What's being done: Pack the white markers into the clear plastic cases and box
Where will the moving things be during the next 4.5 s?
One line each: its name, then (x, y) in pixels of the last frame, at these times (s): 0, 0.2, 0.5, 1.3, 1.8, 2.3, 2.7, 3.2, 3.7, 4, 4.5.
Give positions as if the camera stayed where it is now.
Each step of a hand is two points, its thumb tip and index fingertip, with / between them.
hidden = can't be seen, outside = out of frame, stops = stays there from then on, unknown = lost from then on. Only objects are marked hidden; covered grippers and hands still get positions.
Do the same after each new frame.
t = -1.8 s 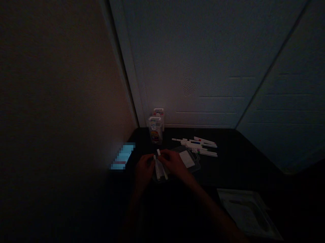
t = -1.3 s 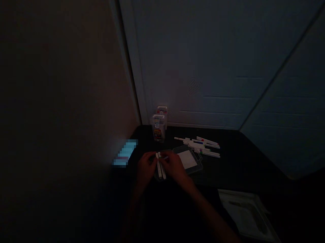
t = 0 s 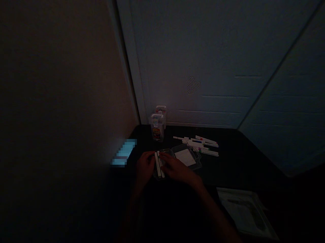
white marker with pale band: (161, 165) (161, 165) (161, 165) (160, 164) (161, 165) (161, 165) (161, 164) (157, 163) (158, 160) (186, 144) (215, 160)
right hand: (163, 168)/(155, 156) (162, 167)/(156, 157) (162, 169)/(156, 159) (160, 176)/(155, 160) (162, 179)/(155, 160) (164, 177)/(155, 161) (165, 178)/(155, 160) (156, 171)/(155, 164) (155, 164)/(157, 162) (184, 147)/(181, 147) (218, 161)/(214, 160)

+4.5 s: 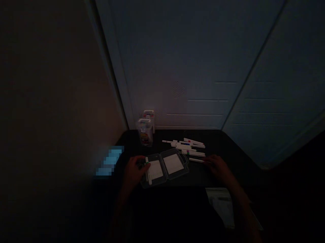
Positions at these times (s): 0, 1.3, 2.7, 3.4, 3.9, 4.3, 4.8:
white marker with green band: (196, 153) (185, 146) (158, 172) (151, 178) (149, 170) (148, 171) (148, 172)
left hand: (147, 164)/(144, 159) (143, 161)/(144, 159) (140, 161)/(143, 158) (140, 162)/(143, 159) (138, 157)/(143, 161) (143, 161)/(143, 160) (145, 161)/(143, 159)
right hand: (205, 162)/(201, 161) (191, 152)/(189, 152) (159, 169)/(156, 167) (150, 180)/(150, 168) (148, 169)/(148, 167) (145, 172)/(145, 167) (145, 183)/(142, 167)

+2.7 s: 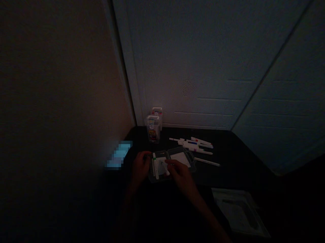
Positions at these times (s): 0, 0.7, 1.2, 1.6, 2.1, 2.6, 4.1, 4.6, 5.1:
white marker with green band: (166, 168) (158, 173) (157, 165) (155, 166) stops
left hand: (148, 157)/(151, 154) (148, 157)/(151, 154) (147, 152)/(151, 157) (151, 156)/(151, 156) (152, 156)/(151, 155) (151, 158)/(150, 154) (155, 160)/(155, 155) stops
right hand: (167, 165)/(163, 163) (158, 174)/(157, 163) (156, 164)/(155, 162) (153, 167)/(153, 162) (153, 177)/(151, 162) (156, 172)/(155, 163) (156, 178)/(154, 165) (191, 152)/(188, 152) unknown

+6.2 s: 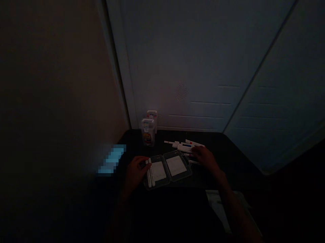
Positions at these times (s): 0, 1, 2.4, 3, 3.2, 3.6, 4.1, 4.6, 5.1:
white marker: (183, 146) (180, 141) (154, 169) stops
right hand: (194, 152)/(191, 150) (185, 147)/(184, 147) (155, 168)/(155, 162) (153, 170)/(154, 162) (152, 170)/(152, 164) (156, 172)/(153, 165) (156, 173)/(152, 165) (155, 173)/(152, 165) (155, 177)/(155, 160)

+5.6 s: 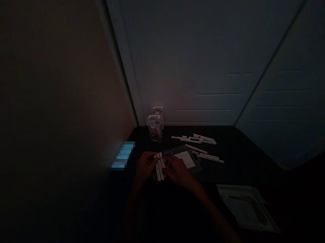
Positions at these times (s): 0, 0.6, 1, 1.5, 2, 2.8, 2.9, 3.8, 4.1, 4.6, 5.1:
white marker: (190, 140) (190, 140) (190, 140) (190, 140) (190, 143) (167, 159) (167, 160) (166, 164) stops
right hand: (164, 170)/(162, 158) (163, 180)/(160, 161) (163, 180)/(160, 161) (175, 154)/(172, 149) (195, 142)/(193, 143) (172, 163)/(171, 162) (172, 163)/(169, 162) (166, 168)/(164, 164) (168, 167)/(164, 163) stops

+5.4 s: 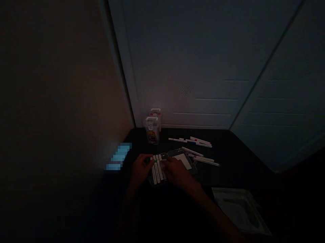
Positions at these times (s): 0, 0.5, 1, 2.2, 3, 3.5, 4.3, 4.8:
white marker with blue band: (203, 144) (203, 144) (202, 146) (168, 166) stops
right hand: (165, 167)/(160, 163) (205, 145)/(202, 143) (206, 148)/(204, 148) (170, 167)/(168, 170) (169, 171)/(164, 166) (170, 171)/(164, 166) (168, 173)/(159, 163) (167, 168)/(162, 157)

